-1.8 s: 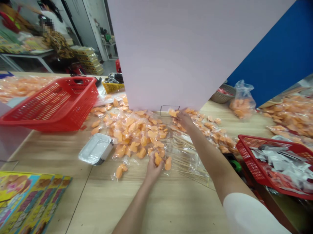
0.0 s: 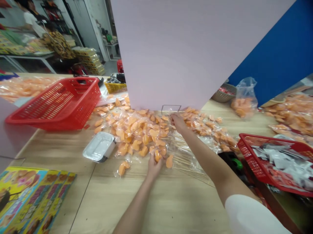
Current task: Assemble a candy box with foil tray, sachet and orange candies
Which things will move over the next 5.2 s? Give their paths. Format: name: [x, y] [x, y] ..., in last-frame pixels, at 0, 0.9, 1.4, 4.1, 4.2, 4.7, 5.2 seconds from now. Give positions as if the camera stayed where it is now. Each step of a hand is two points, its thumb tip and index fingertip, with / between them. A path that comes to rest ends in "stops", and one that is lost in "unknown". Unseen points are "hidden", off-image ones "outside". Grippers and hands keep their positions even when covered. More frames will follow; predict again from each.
wrapped orange drumstick-shaped candy: [157, 156] [161, 163] [145, 217] hidden outside [223, 220] outside
left hand: [163, 158]/[161, 152] [172, 171]/[167, 161] outside/[150, 220] unknown
right hand: [169, 113]/[170, 117] [173, 174]/[170, 171] outside outside outside outside/[223, 227] outside

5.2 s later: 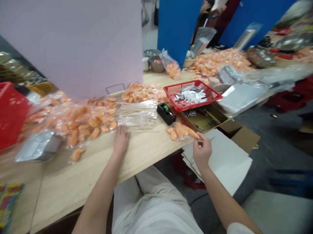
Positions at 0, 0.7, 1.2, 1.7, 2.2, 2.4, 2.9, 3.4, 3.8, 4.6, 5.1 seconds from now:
wrapped orange drumstick-shaped candy: [194, 134] [185, 124] stops
clear packet of orange candy: [78, 154] [78, 154] [79, 153] [80, 152] [82, 152] [81, 152] [69, 125] hidden hidden hidden hidden
left hand: [128, 133]/[125, 125] [123, 135]/[125, 126] [106, 115]/[98, 107] [101, 109]/[93, 103] [82, 155]/[77, 152] [81, 153]/[80, 151] [89, 129]/[70, 117] [78, 122]/[77, 113] [85, 108]/[75, 98] [119, 151]/[119, 143] [139, 155]/[139, 149]
right hand: [196, 138]/[196, 133] [181, 140]/[178, 130] [162, 143]/[155, 139] [161, 142]/[156, 140] [160, 143]/[156, 142] [159, 143]/[156, 142] [159, 144]/[156, 143] [158, 145]/[155, 143] [158, 144]/[156, 143] [160, 148]/[154, 145] [211, 201]/[207, 196]

